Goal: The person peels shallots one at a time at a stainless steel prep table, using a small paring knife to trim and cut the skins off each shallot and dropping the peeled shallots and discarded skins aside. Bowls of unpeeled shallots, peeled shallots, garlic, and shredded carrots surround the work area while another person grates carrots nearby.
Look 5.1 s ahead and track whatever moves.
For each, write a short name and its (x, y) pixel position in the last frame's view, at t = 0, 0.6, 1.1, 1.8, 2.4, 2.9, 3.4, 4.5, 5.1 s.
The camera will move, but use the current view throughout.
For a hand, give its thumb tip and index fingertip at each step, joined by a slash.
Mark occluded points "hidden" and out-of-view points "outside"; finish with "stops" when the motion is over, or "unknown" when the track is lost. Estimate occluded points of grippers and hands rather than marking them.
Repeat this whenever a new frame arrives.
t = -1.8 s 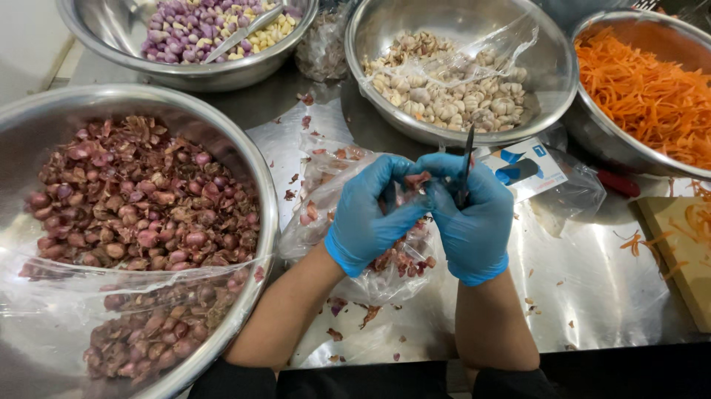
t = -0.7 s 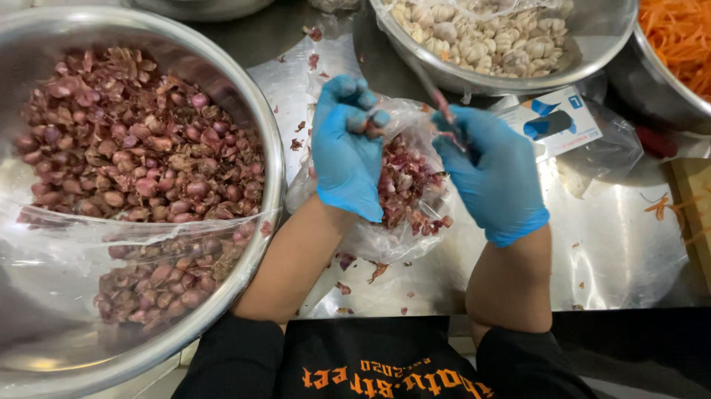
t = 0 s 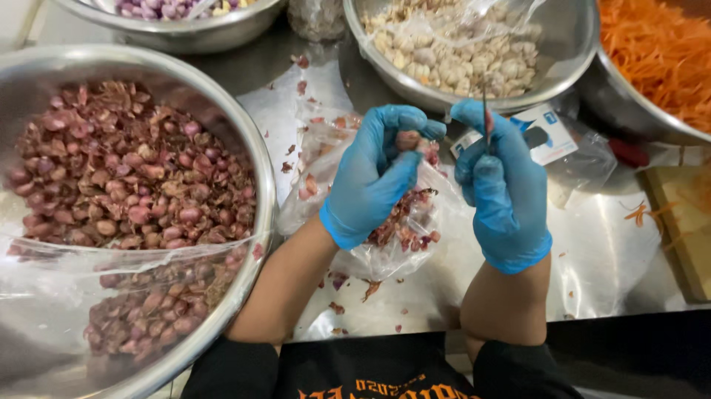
small paring knife: (487, 124) (427, 156) (419, 149) (451, 102) (452, 104) (458, 134) (415, 136) (409, 115) (425, 123)
small red shallot: (408, 141) (412, 138) (413, 146) (427, 141) (425, 133) (416, 149) (412, 143) (407, 129) (407, 137)
left hand: (414, 158)/(418, 124) (416, 157)/(412, 145) (424, 160)/(428, 149) (422, 150)/(408, 131) (424, 142)/(423, 119) (417, 156)/(421, 152) (416, 150)/(416, 141) (403, 139)/(400, 124) (409, 147)/(411, 126)
right hand: (483, 161)/(463, 118) (450, 185)/(448, 120) (437, 172)/(436, 125) (451, 147)/(435, 130) (458, 144)/(439, 141) (468, 157)/(462, 120) (438, 171)/(429, 115) (426, 155)/(426, 94) (446, 158)/(418, 117)

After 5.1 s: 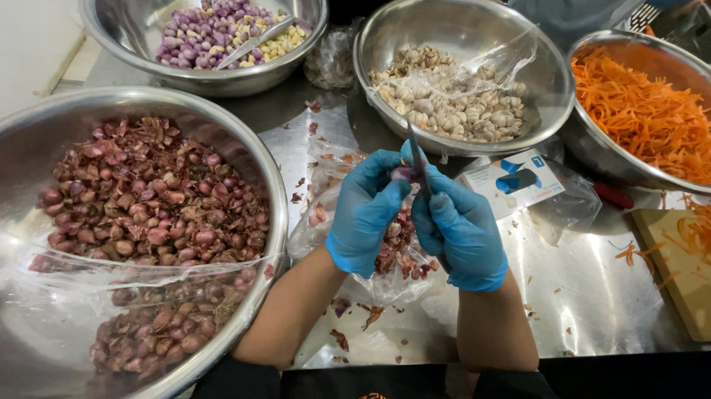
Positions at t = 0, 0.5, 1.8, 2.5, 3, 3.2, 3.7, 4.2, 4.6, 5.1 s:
small paring knife: (419, 164) (410, 175) (400, 178) (416, 174) (415, 174) (421, 184) (415, 176) (405, 179) (402, 173) (433, 177)
left hand: (405, 184)/(408, 165) (410, 184)/(415, 158) (399, 172)/(403, 158) (405, 183)/(404, 167) (410, 193)/(413, 169) (408, 190)/(413, 172) (408, 190)/(411, 177) (403, 185)/(409, 168) (393, 184)/(396, 169) (412, 197)/(415, 182)
right hand: (436, 195)/(413, 158) (426, 206)/(431, 142) (419, 204)/(426, 144) (427, 201)/(411, 154) (420, 204)/(417, 159) (429, 214)/(418, 154) (428, 209)/(413, 157) (419, 207)/(419, 159) (416, 204)/(402, 159) (440, 216)/(440, 150)

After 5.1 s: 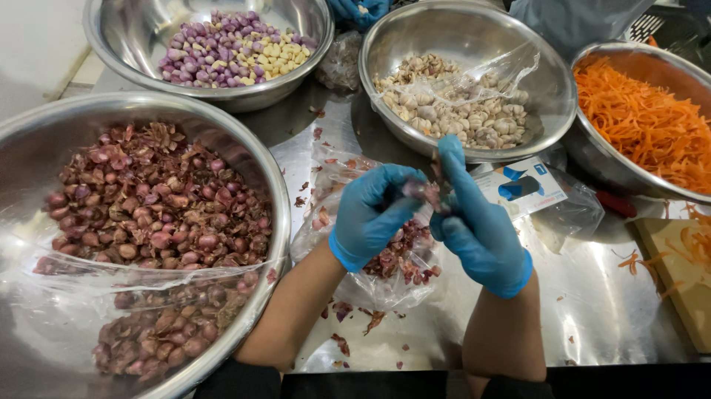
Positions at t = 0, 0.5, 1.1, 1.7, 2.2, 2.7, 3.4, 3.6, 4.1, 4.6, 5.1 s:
small paring knife: (439, 180) (423, 185) (422, 182) (415, 195) (430, 175) (420, 175) (410, 171) (403, 168) (434, 159) (400, 168) (418, 158)
small red shallot: (413, 190) (419, 193) (406, 171) (416, 188) (413, 187) (415, 173) (415, 168) (410, 165) (411, 174) (405, 167) (407, 161)
left hand: (417, 201)/(420, 186) (420, 207)/(421, 187) (408, 177)/(413, 166) (415, 196)/(413, 174) (414, 194)/(418, 174) (414, 186)/(407, 165) (409, 180)/(401, 166) (406, 180)/(400, 170) (405, 180)/(403, 163) (397, 170)/(398, 151) (403, 166)/(405, 149)
right hand: (447, 219)/(446, 153) (446, 219)/(432, 172) (441, 205)/(425, 174) (439, 227)/(431, 166) (449, 203)/(433, 167) (432, 207)/(430, 157) (428, 204)/(426, 151) (422, 199)/(424, 150) (449, 187)/(419, 157) (422, 200)/(422, 153) (425, 193)/(415, 158)

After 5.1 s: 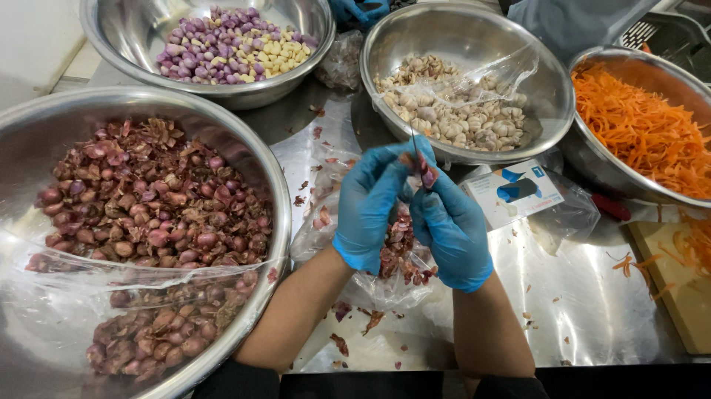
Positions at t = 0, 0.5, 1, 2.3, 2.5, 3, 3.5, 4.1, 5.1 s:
small paring knife: (419, 160) (416, 187) (437, 175) (407, 190) (403, 179) (422, 178) (435, 175) (412, 161) (476, 173)
small red shallot: (408, 162) (414, 180) (423, 179) (408, 188) (405, 181) (402, 168) (408, 167) (411, 167) (403, 165)
left hand: (403, 167)/(405, 150) (415, 191)/(412, 174) (413, 190)/(412, 171) (414, 200)/(414, 168) (405, 189)/(404, 168) (406, 179)/(406, 149) (410, 177)/(408, 150) (410, 178)/(411, 156) (401, 168)/(407, 163)
right hand: (425, 195)/(416, 159) (434, 218)/(430, 165) (440, 202)/(431, 158) (436, 221)/(426, 180) (429, 216)/(420, 176) (434, 202)/(418, 163) (444, 195)/(455, 133) (428, 197)/(425, 153) (461, 199)/(457, 159)

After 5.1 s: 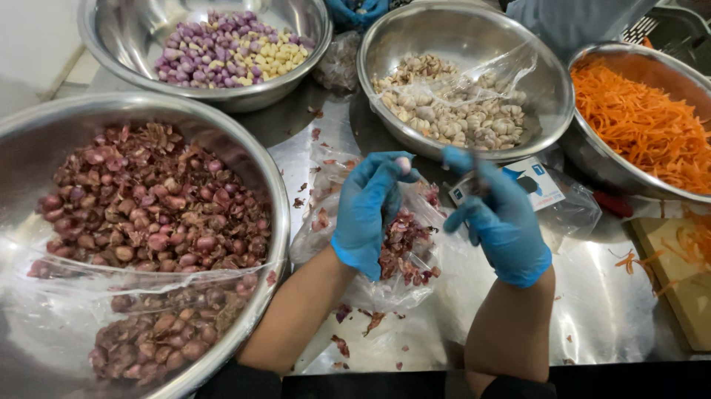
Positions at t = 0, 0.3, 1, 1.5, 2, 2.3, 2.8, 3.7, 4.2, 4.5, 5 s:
small paring knife: (475, 172) (458, 184) (418, 73) (430, 168) (418, 178) (424, 180) (425, 176) (457, 157) (457, 159) (412, 175) (420, 170)
small red shallot: (402, 165) (443, 192) hidden hidden hidden hidden hidden hidden hidden hidden hidden
small red shallot: hidden hidden hidden (409, 164) (418, 182) (423, 183) (425, 187) (430, 175) (416, 174) stops
left hand: (400, 168)/(406, 163) (427, 176)/(447, 179) (393, 172)/(393, 151) (395, 160)/(402, 156) (418, 189)/(414, 176) (423, 192)/(420, 180) (424, 196)/(420, 183) (422, 189)/(420, 166) (412, 177)/(414, 159) (409, 178)/(408, 160) (407, 178)/(405, 161)
right hand: (461, 198)/(457, 158) (436, 199)/(443, 178) (406, 117)/(405, 79) (434, 192)/(428, 152) (436, 205)/(435, 166) (438, 207)/(436, 174) (437, 206)/(433, 177) (468, 181)/(443, 177) (463, 182)/(449, 159) (427, 200)/(429, 144) (429, 194)/(419, 150)

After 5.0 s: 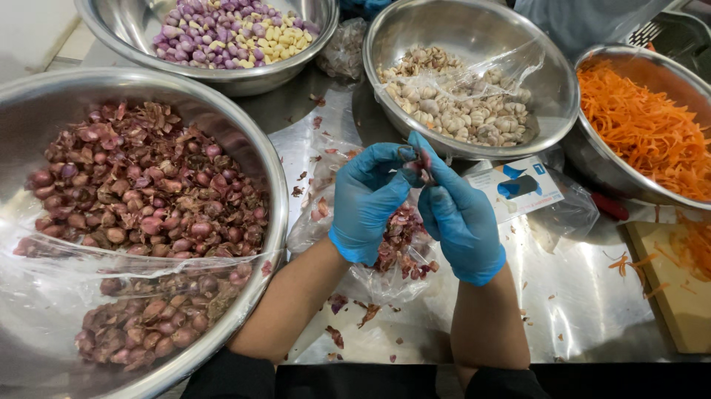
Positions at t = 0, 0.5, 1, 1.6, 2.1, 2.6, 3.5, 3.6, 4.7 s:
small paring knife: (422, 164) (411, 167) (407, 155) (415, 157) (428, 149) (439, 139) (495, 376) (475, 364) (418, 179)
small red shallot: (412, 170) (409, 161) (400, 161) (406, 158) (417, 164) (422, 168) (396, 159) (394, 157) (408, 176)
left hand: (408, 172)/(407, 154) (406, 164)/(408, 141) (398, 166)/(398, 146) (405, 163)/(400, 141) (409, 168)/(414, 151) (418, 174)/(412, 137) (397, 163)/(384, 143) (395, 162)/(384, 142) (410, 186)/(400, 159)
right hand: (430, 189)/(422, 144) (421, 194)/(427, 140) (416, 186)/(413, 146) (426, 187)/(418, 145) (438, 179)/(429, 138) (443, 174)/(448, 129) (503, 375)/(481, 277) (504, 373)/(483, 276) (436, 215)/(445, 150)

